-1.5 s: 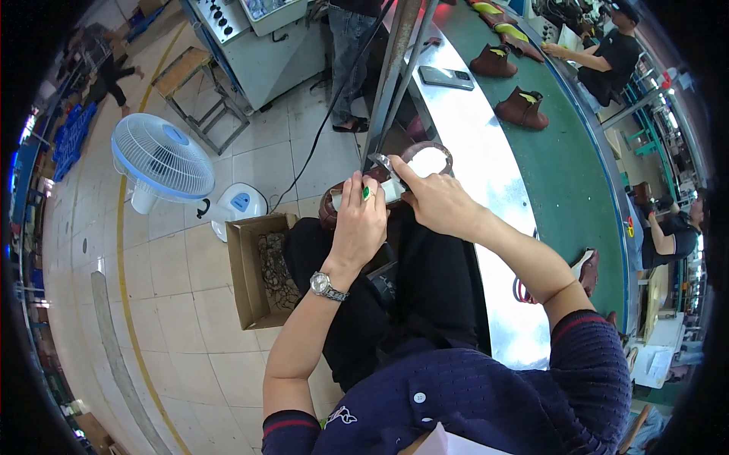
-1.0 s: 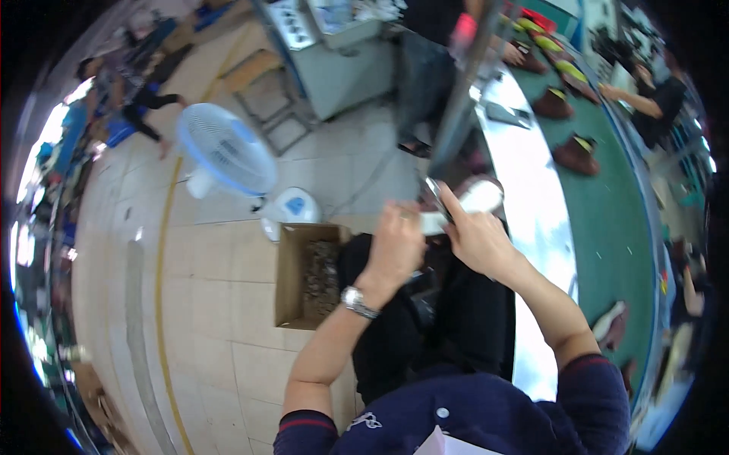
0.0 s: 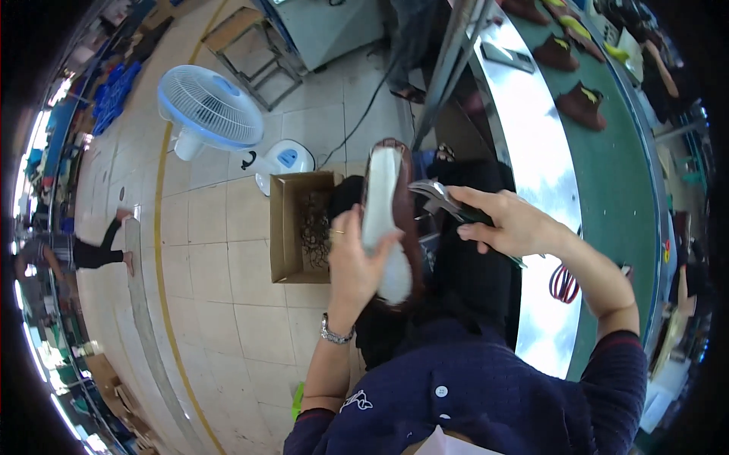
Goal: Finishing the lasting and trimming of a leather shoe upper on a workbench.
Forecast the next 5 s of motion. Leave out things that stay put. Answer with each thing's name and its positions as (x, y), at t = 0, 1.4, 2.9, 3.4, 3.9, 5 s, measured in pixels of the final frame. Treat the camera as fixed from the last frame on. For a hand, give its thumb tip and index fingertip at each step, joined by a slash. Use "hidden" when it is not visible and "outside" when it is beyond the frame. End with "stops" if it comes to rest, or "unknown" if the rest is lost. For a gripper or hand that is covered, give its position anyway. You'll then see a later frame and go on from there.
brown leather boot with white insole: (391, 222) (404, 232) (411, 221) stops
green-handled lasting pliers: (458, 209) (373, 177) (417, 260) (384, 245) (387, 240) (397, 286)
left hand: (398, 236)/(358, 204) (387, 205)/(381, 186) (394, 236)/(390, 209) (407, 250)/(404, 225) (389, 258)/(410, 241) (434, 301)/(434, 274)
right hand: (464, 232)/(448, 195) (416, 176)/(368, 154) (460, 233)/(412, 244) (437, 242)/(379, 231) (446, 252)/(389, 227) (441, 281)/(386, 268)

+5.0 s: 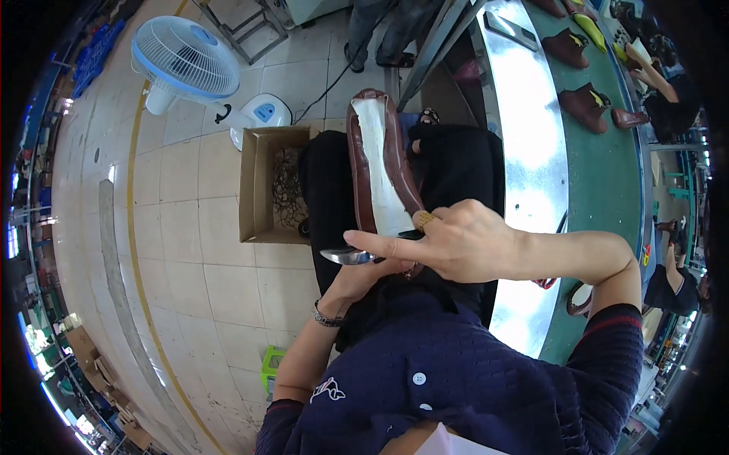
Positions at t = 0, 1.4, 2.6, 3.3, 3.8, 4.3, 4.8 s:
brown leather boot with white insole: (382, 182) (420, 236) (445, 242) (450, 185) (604, 228) (605, 235) (605, 235)
green-handled lasting pliers: (367, 255) (467, 281) (532, 219) (540, 239) (540, 239) (546, 222) (557, 133)
red-handled scissors: (550, 273) (550, 273) (550, 273) (550, 273) (550, 273) (549, 257) (558, 182)
left hand: (407, 272)/(408, 242) (428, 210)/(411, 193) (422, 156)/(461, 211) (368, 146)/(405, 145) (356, 164)/(381, 168) (401, 171)/(420, 177) (398, 182)/(416, 186)
right hand: (417, 252)/(355, 235) (459, 265)/(453, 287) (517, 228)/(533, 202) (485, 247)/(481, 216) (589, 224)/(597, 232) (515, 228)/(543, 219) (522, 130)/(547, 127)

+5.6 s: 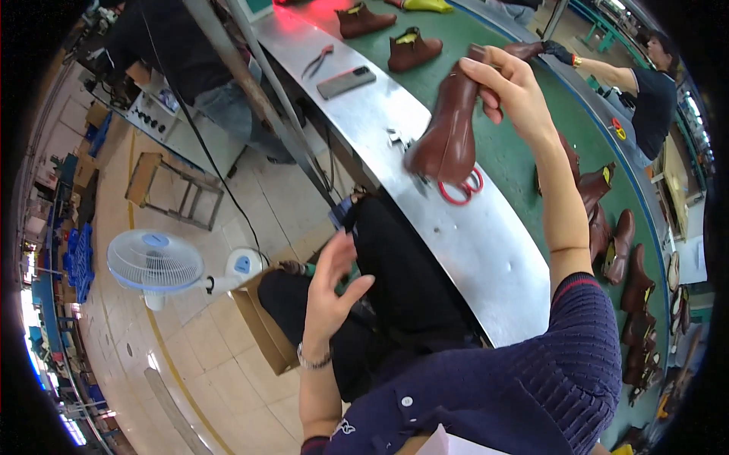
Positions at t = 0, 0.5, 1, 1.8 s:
red-handled scissors: (459, 184) (459, 184) (459, 184) (440, 172)
brown leather boot with white insole: (450, 131) (346, 285) (348, 278) (300, 314)
left hand: (371, 280)/(344, 236) (372, 316)/(323, 265) (374, 323)/(326, 272) (276, 302)/(287, 296)
right hand: (465, 66)/(474, 81) (312, 239)/(323, 245) (370, 244)/(366, 232) (420, 149)/(421, 145)

